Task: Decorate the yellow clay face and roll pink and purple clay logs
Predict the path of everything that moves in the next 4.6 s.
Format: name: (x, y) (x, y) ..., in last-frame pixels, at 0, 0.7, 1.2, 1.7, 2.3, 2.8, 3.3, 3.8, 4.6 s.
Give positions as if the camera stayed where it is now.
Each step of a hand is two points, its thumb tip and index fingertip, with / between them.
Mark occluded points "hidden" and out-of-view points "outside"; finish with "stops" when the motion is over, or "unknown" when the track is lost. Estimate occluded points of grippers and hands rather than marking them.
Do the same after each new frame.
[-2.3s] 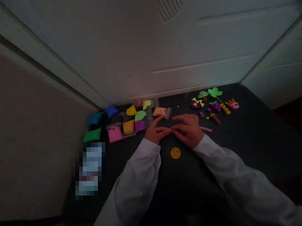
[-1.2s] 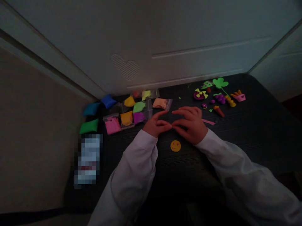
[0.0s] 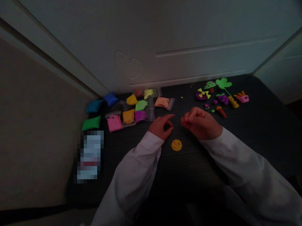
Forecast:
left hand: (172, 128)/(175, 116) (171, 121)/(169, 111) (176, 126)/(178, 121) (174, 124)/(173, 119) (175, 126)/(174, 123) (175, 126)/(171, 118) (172, 124)/(174, 121) (166, 118)/(163, 115) (169, 118)/(172, 111)
right hand: (189, 120)/(194, 120) (184, 121)/(183, 112) (178, 125)/(176, 115) (179, 125)/(175, 116) (178, 127)/(174, 118) (178, 130)/(172, 117) (179, 127)/(175, 114) (181, 119)/(179, 116) (178, 126)/(174, 123)

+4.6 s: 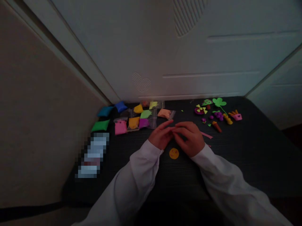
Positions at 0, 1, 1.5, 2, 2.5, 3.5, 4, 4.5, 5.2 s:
tiny pink clay piece: (172, 131) hidden hidden hidden hidden hidden hidden hidden (163, 140)
left hand: (169, 126)/(172, 121) (141, 122)/(162, 113) (142, 123)/(161, 112) (143, 123)/(163, 113) (144, 122)/(164, 113) (141, 122)/(161, 113) stops
right hand: (176, 134)/(173, 131) (170, 155)/(161, 147) (169, 154)/(162, 144) (169, 155)/(162, 142) (170, 151)/(163, 144) (168, 158)/(162, 149) (168, 157)/(164, 149) (168, 159)/(162, 149) (172, 152)/(164, 141)

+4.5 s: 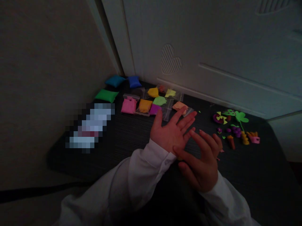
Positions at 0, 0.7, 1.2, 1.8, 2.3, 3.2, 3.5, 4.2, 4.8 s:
tiny pink clay piece: hidden (181, 139) hidden hidden (180, 146) hidden hidden hidden hidden
right hand: (181, 162)/(177, 149) (188, 157)/(182, 141) (186, 164)/(179, 148) (187, 162)/(180, 148) (193, 166)/(183, 148) (183, 166)/(176, 150) (181, 170)/(174, 153) stops

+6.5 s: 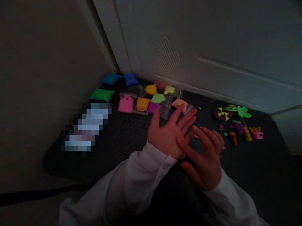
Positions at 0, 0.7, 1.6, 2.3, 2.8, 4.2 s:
tiny pink clay piece: hidden (177, 145) (178, 146) (178, 146) (181, 150) (177, 152)
right hand: (181, 166)/(177, 144) (189, 166)/(181, 147) (193, 164)/(187, 147) (188, 165)/(182, 149) (187, 155)/(187, 149) (187, 161)/(181, 153)

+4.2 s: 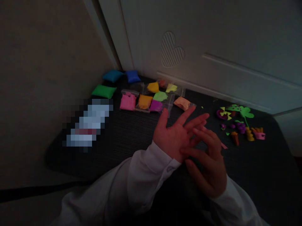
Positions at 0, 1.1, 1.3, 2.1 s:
tiny pink clay piece: (180, 151) (180, 143) (182, 145) (169, 136)
left hand: (166, 109)/(195, 107) (164, 108)/(193, 105) (164, 107)/(194, 105) (156, 103)/(182, 98)
right hand: (189, 160)/(183, 152) (188, 160)/(184, 146) (195, 160)/(191, 146) (218, 135)/(216, 132)

